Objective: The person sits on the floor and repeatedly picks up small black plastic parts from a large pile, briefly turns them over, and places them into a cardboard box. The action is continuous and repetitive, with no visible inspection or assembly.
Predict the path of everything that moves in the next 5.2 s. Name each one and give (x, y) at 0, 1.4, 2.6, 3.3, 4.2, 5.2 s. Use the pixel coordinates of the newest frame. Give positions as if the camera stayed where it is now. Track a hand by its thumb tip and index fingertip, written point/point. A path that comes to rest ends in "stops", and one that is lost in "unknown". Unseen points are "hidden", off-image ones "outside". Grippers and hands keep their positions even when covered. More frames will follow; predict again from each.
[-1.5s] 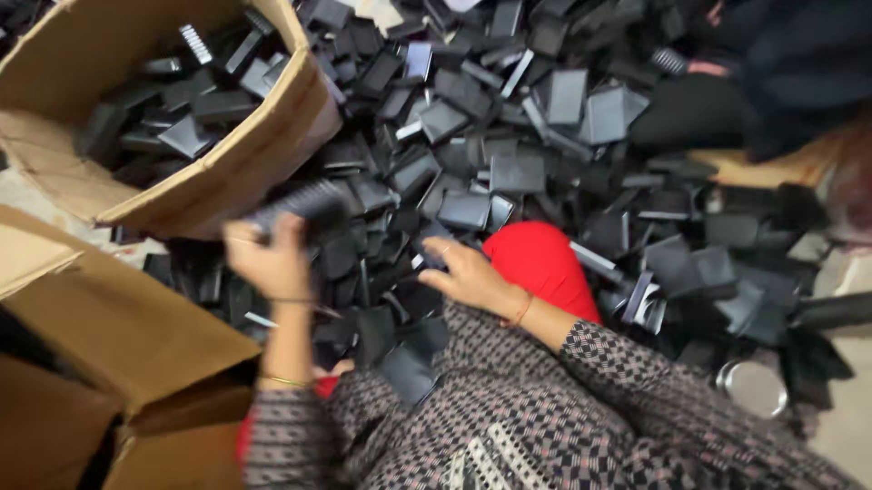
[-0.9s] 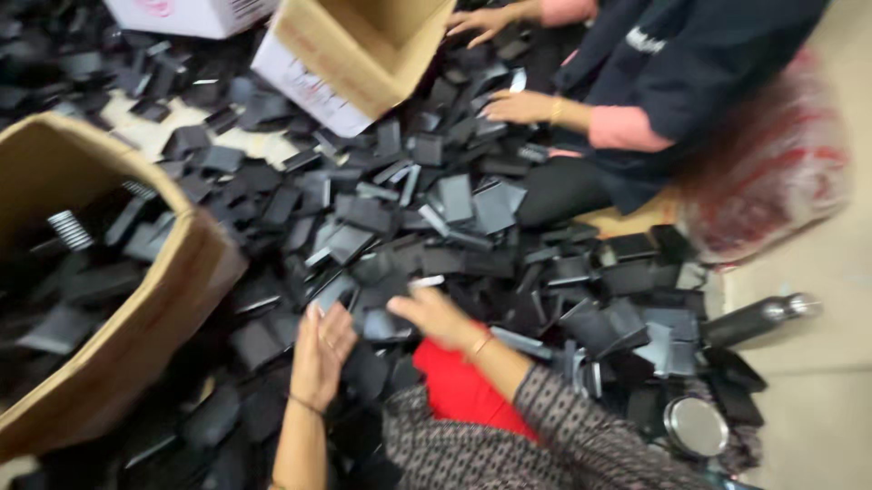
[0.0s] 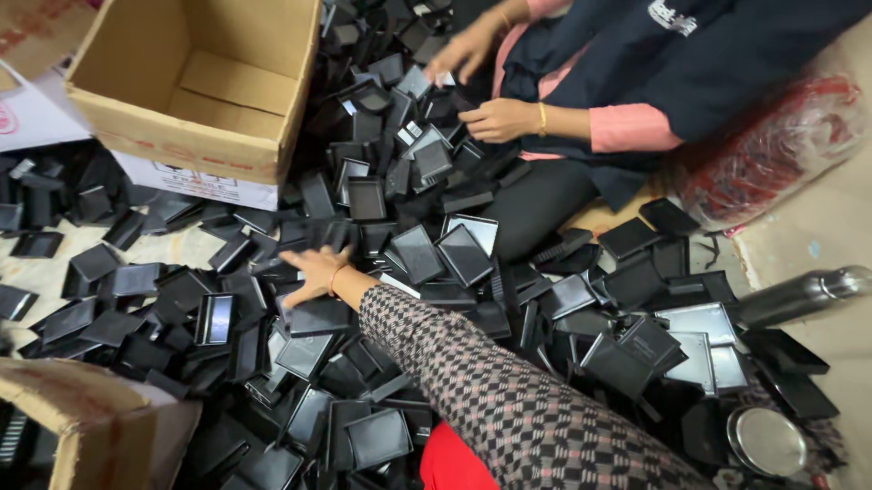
left hand: (276, 455)/(270, 449) outside outside outside outside outside
right hand: (286, 314)/(282, 259) (396, 447)/(377, 411) outside outside outside outside

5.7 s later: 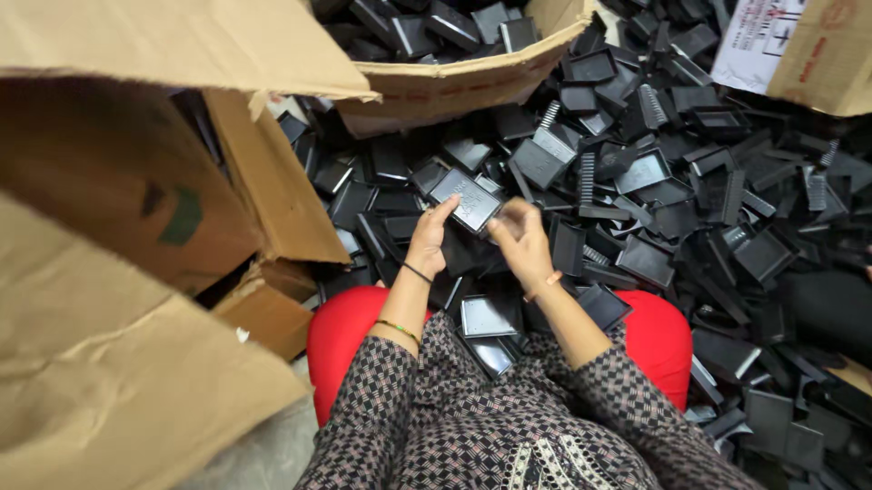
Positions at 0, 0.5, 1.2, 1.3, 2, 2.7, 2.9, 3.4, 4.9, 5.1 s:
black plastic case: (466, 200) (442, 227) (442, 195) (485, 45) hidden hidden hidden hidden hidden hidden
black plastic case: hidden hidden hidden hidden (448, 177) (418, 236) (447, 235) (473, 229) (484, 234) (479, 218)
left hand: (455, 197)/(469, 199) (397, 190)/(436, 184) (373, 191)/(407, 190) (361, 200)/(390, 191) (439, 191)/(416, 181) (376, 203)/(381, 209) (431, 188)/(446, 191) (459, 208)/(473, 207) (482, 218)/(492, 226) (468, 199)/(487, 217)
right hand: (491, 220)/(506, 202) (452, 255)/(459, 224) (466, 211)/(470, 208) (521, 81)/(503, 79) (463, 171)/(465, 163) (412, 197)/(426, 157) (471, 211)/(479, 176) (483, 239)/(483, 205) (496, 249)/(493, 217) (489, 251)/(499, 217)

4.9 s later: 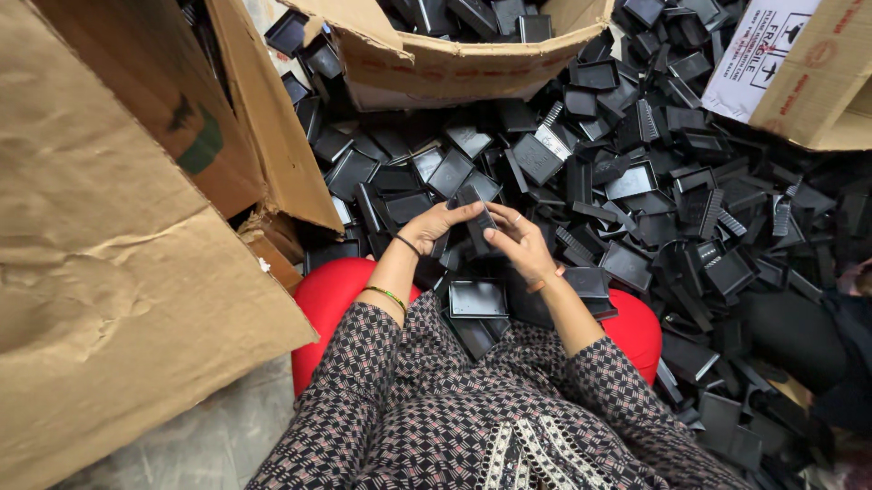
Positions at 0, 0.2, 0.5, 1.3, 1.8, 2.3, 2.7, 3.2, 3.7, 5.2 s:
black plastic case: (476, 220) (473, 204) (488, 203) (554, 34) hidden hidden hidden hidden hidden hidden
left hand: (476, 204)/(483, 215) (464, 184)/(479, 205) (469, 196)/(471, 193) (420, 165)/(438, 174) (397, 166)/(436, 176) (405, 171)/(441, 184) (415, 168)/(447, 180) (411, 169)/(429, 193) (371, 178)/(404, 183) (449, 186)/(453, 189)
right hand: (487, 236)/(486, 204) (480, 236)/(493, 204) (504, 212)/(504, 215) (545, 75)/(559, 63) (527, 180)/(541, 132) (437, 224)/(447, 195) (446, 221)/(457, 195) (456, 232)/(471, 233) outside (465, 212)/(483, 183)

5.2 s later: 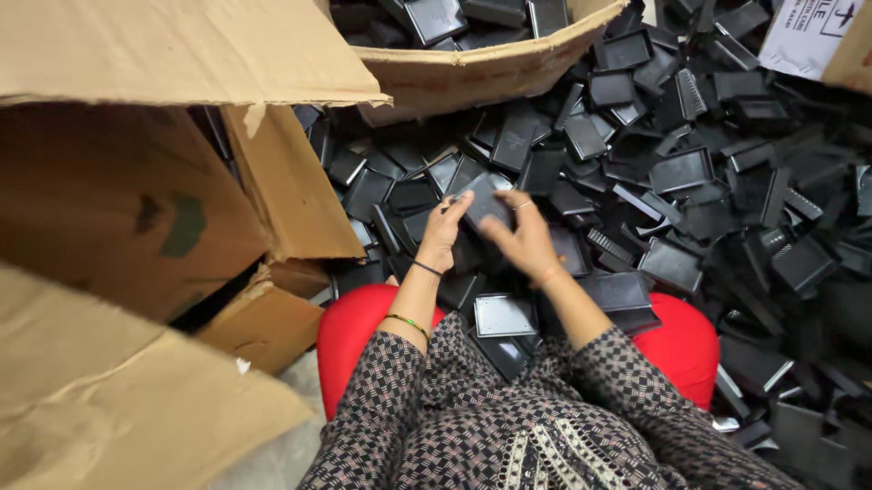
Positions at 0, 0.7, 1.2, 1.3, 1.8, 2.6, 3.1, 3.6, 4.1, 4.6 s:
black plastic case: (484, 206) (443, 225) (450, 230) (441, 216) hidden hidden hidden hidden hidden hidden
black plastic case: hidden hidden hidden hidden hidden (459, 237) (453, 231) (463, 215) (467, 222) (470, 229)
left hand: (468, 195)/(474, 195) (401, 187)/(446, 195) (402, 181)/(436, 208) (377, 185)/(418, 197) (402, 192)/(434, 196) (440, 194)/(459, 199) (418, 184)/(448, 192) (436, 186)/(450, 183) (463, 211)/(457, 180) (450, 190)/(442, 218)
right hand: (486, 222)/(503, 189) (449, 271)/(463, 222) (463, 262)/(476, 231) (460, 243)/(464, 211) (530, 94)/(539, 90) (559, 131)/(580, 109) (527, 194)/(542, 174) (453, 241)/(467, 207) (482, 229)/(480, 218) (484, 239)/(482, 237)

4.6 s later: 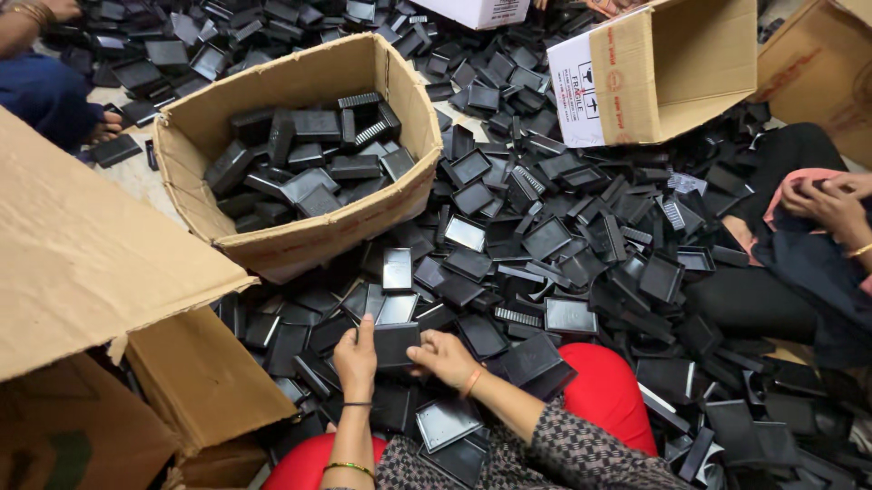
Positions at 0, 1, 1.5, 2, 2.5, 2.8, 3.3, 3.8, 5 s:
black plastic case: (395, 346) (354, 174) stops
black plastic case: hidden hidden (383, 354) (398, 370) (393, 324) (385, 349) (388, 360) (388, 347) (323, 142)
left hand: (367, 317)/(368, 344) (333, 334)/(368, 330) (366, 326)/(373, 322) (381, 327)/(388, 336) (382, 318)/(396, 324) (346, 315)/(385, 314) (345, 320)/(383, 325) (347, 320)/(371, 328) (345, 330)/(366, 331)
right hand: (411, 351)/(410, 349) (456, 276)/(462, 266) (396, 275)/(397, 263) (449, 244)/(448, 237) (399, 355)/(410, 310) (396, 361)/(397, 331) (398, 380)/(395, 349) (402, 358)/(414, 347) (424, 296)/(436, 250)

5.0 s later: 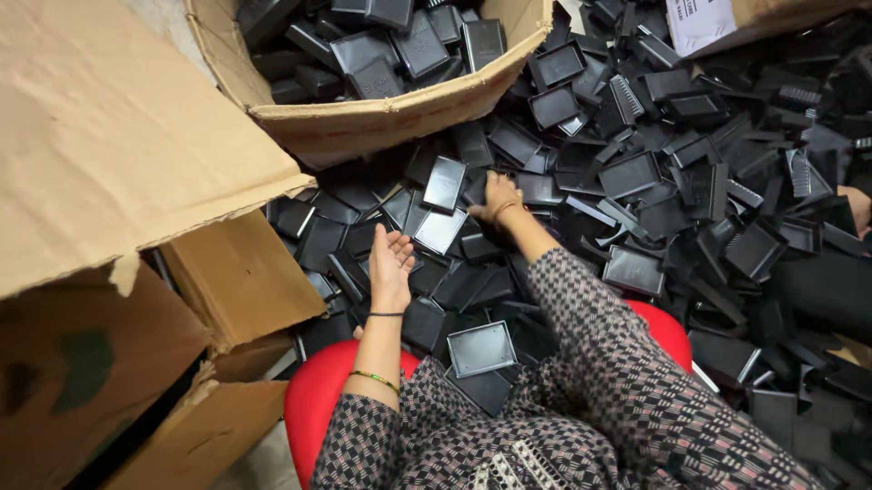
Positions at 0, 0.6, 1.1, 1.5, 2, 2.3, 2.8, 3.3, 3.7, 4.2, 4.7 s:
black plastic case: hidden (413, 268) (426, 273) (435, 278) (437, 252) (423, 259) (421, 252) (467, 24) (482, 43) stops
black plastic case: hidden hidden hidden hidden hidden hidden hidden hidden hidden (426, 249) (420, 288)
black plastic case half: hidden hidden (566, 178) (512, 167) hidden hidden hidden hidden hidden hidden hidden
left hand: (379, 229)/(399, 233) (391, 238)/(390, 222) (417, 234)/(415, 245) (418, 219)/(449, 241) (411, 219)/(431, 223) (374, 219)/(416, 217) (370, 218)/(405, 234) (350, 221)/(391, 218) (369, 223)/(404, 223) (434, 240)/(418, 219) (410, 263)/(407, 250)
right hand: (467, 209)/(490, 160) (507, 143)/(524, 108) (576, 185)/(587, 164) (524, 181)/(530, 170) (433, 267)/(444, 229) (425, 288)/(429, 251) (436, 269)/(444, 254) (471, 73)/(486, 49) (457, 208)/(467, 197) (448, 258)/(451, 254) (600, 117)/(640, 69)

